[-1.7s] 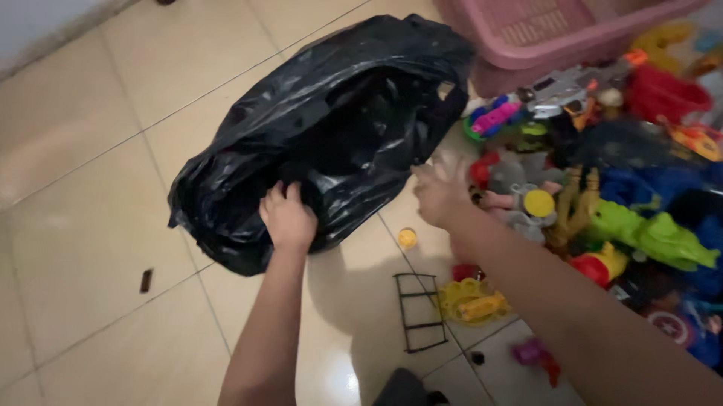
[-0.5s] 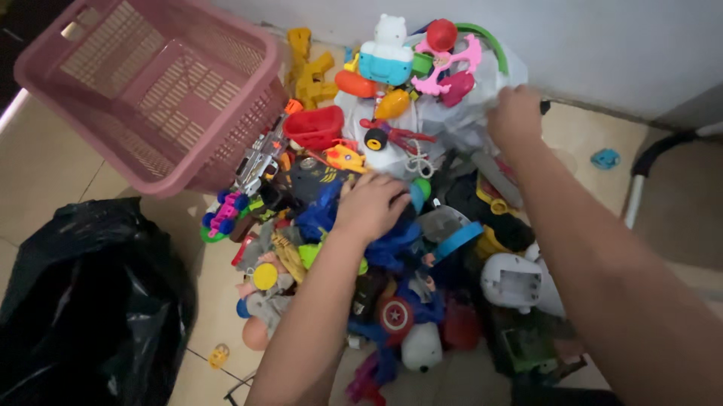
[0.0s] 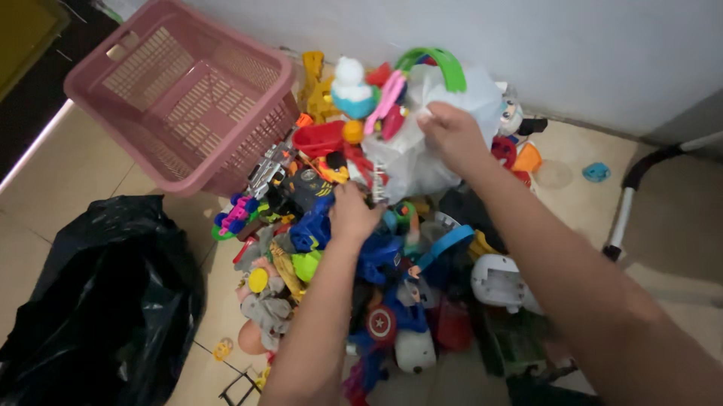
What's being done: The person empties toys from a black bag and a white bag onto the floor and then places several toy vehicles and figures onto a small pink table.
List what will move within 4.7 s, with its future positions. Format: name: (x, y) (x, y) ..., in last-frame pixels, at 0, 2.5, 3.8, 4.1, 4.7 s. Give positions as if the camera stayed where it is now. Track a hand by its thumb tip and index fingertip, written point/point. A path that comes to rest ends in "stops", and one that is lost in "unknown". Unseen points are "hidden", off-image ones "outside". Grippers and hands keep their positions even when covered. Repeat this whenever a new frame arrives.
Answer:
white plastic bag: (435, 133) (257, 68) (205, 219) (227, 269) outside
left hand: (384, 204)/(354, 183) (52, 23)/(59, 29) (264, 226)/(251, 206) (286, 240)/(287, 225) (173, 389)/(181, 364)
right hand: (421, 123)/(424, 128) outside (288, 186)/(276, 189) (266, 218)/(243, 213) (249, 305)/(247, 309)

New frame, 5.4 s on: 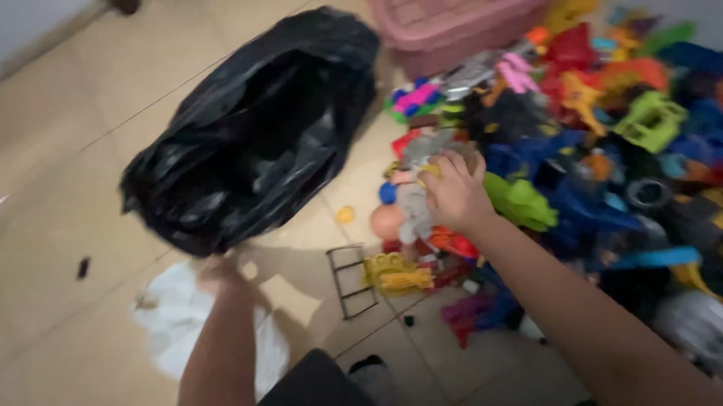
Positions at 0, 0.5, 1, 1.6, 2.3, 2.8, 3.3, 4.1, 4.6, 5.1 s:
white plastic bag: (198, 329) (240, 323) stops
large blue toy vehicle: (565, 192) (565, 192) (565, 192) (551, 144) (528, 118) (629, 173) (661, 204) (661, 204) (661, 204) (633, 214)
lime green toy dinosaur: (520, 203) (520, 203) (520, 203) (520, 203) (520, 203) (520, 203) (520, 203) (520, 203) (545, 206) (548, 125)
left hand: (257, 281)/(249, 259) (450, 180)/(422, 164) (544, 145)/(514, 117) (526, 99)/(496, 82) (467, 84)/(443, 74) (565, 141)/(532, 125) (482, 175)/(482, 157) (470, 167)/(471, 154) (492, 201)/(486, 174) (497, 158)/(469, 126)
right hand: (429, 193)/(423, 177) (557, 182)/(571, 147) (652, 159)/(679, 135) (589, 181)/(624, 147) (624, 174)/(635, 151) (644, 184)/(661, 161) (550, 167)/(545, 134) (626, 132)/(624, 125) (626, 185)/(628, 169) (562, 225)/(562, 201)

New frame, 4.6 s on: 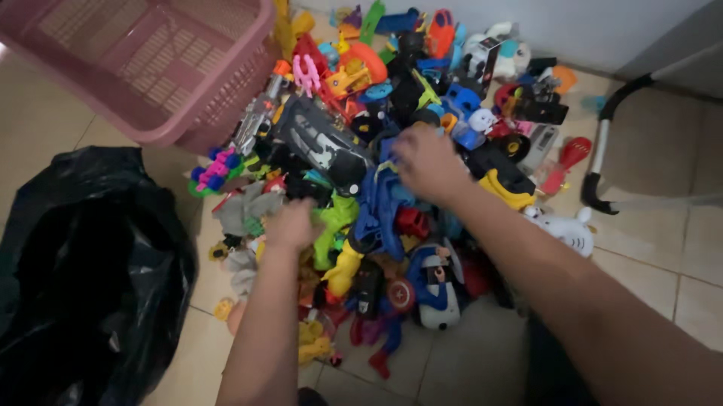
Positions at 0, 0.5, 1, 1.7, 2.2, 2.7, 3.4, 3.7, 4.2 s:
large blue toy vehicle: (384, 203) (382, 207) (346, 240) stops
lime green toy dinosaur: (333, 226) (271, 171) (297, 173) (366, 151) stops
baby doll in grey clothes: (243, 271) (243, 271) (243, 271) (222, 218) (197, 202) (238, 191) (249, 183) (212, 212) (235, 230)
left hand: (327, 225)/(312, 204) (297, 194)/(262, 177) (285, 190)/(288, 186) (188, 196)/(210, 180) (172, 184)/(193, 146) (191, 170)/(170, 155) (254, 142)/(245, 127) (202, 155)/(172, 152) (231, 205)/(226, 191)
right hand: (401, 166)/(396, 152) (382, 219)/(375, 198) (333, 203)/(338, 190) (324, 147)/(330, 139) (287, 210)/(286, 182) (322, 163)/(304, 99) (315, 183)/(303, 176) (291, 206)/(277, 196) (261, 180)/(257, 187)

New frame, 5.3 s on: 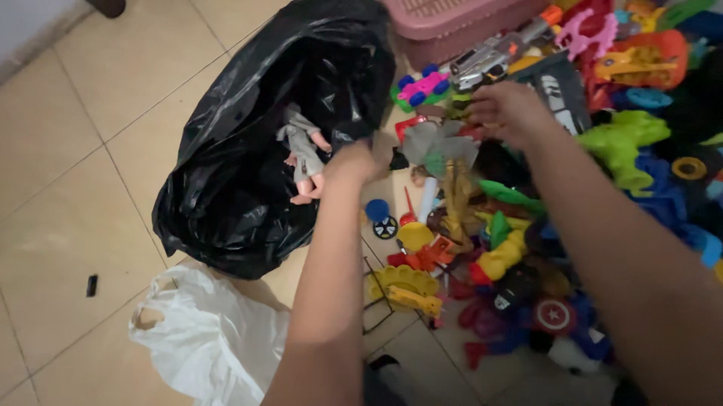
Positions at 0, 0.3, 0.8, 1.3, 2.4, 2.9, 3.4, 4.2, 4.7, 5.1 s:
black garbage bag: (271, 141) (288, 138) (288, 138) (288, 138) (288, 138) (283, 136) (293, 132) stops
golden action figure: (458, 201) (458, 201) (492, 184) (557, 110) (317, 164) (280, 178) stops
grey plush animal: (437, 144) (437, 144) (437, 144) (437, 144) (437, 144) (432, 139) (466, 132) (518, 149) (519, 109) (593, 112)
left hand: (389, 154)/(370, 151) (455, 160)/(450, 140) (463, 177)/(473, 167) (526, 122)/(529, 107) (318, 165)/(325, 160) (380, 155)/(358, 149) (415, 160)/(409, 161) (476, 126)/(508, 124) (503, 107)/(508, 95) (571, 117)/(555, 85)
right hand: (480, 95)/(472, 102) (502, 145)/(496, 151) (575, 154)/(559, 156) (571, 128)/(576, 106) (457, 162)/(454, 155) (445, 161)/(452, 143) (475, 159)/(486, 137) (550, 147)/(533, 146) (545, 147)/(552, 129) (549, 179)/(561, 125)

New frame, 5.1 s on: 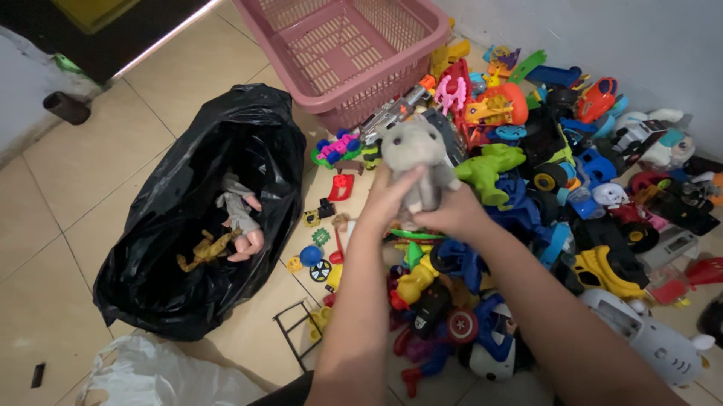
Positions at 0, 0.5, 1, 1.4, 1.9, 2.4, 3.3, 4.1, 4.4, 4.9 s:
lime green toy dinosaur: (488, 169) (488, 169) (488, 169) (488, 169) (488, 169) (488, 169) (494, 137) (452, 145) (430, 150) (412, 166)
grey plush animal: (418, 164) (475, 174) (617, 154) outside outside outside stops
left hand: (415, 167)/(404, 144) (467, 155)/(450, 147) (598, 187)/(567, 117) outside outside outside (451, 135)/(459, 142) (427, 140)/(432, 132) (392, 145)/(395, 138) (375, 156)/(382, 155)
right hand: (413, 218)/(417, 173) (458, 228)/(470, 184) (556, 202)/(584, 154) outside outside outside (516, 186)/(517, 151) (506, 142)/(500, 141) (482, 145)/(482, 130) (462, 154)/(457, 154)

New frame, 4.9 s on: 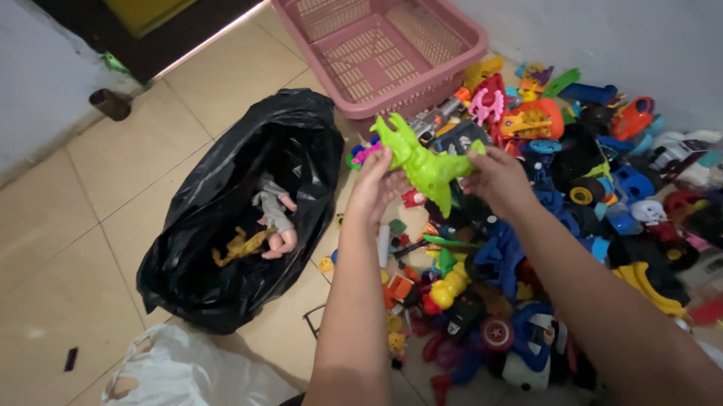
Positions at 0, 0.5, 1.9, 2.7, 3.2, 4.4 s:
lime green toy dinosaur: (424, 164) (417, 169) (685, 134) outside outside outside
left hand: (388, 151)/(395, 151) (388, 143)/(401, 144) (675, 121)/(654, 114) outside outside outside
right hand: (473, 155)/(469, 155) (446, 188)/(430, 194) outside outside outside outside

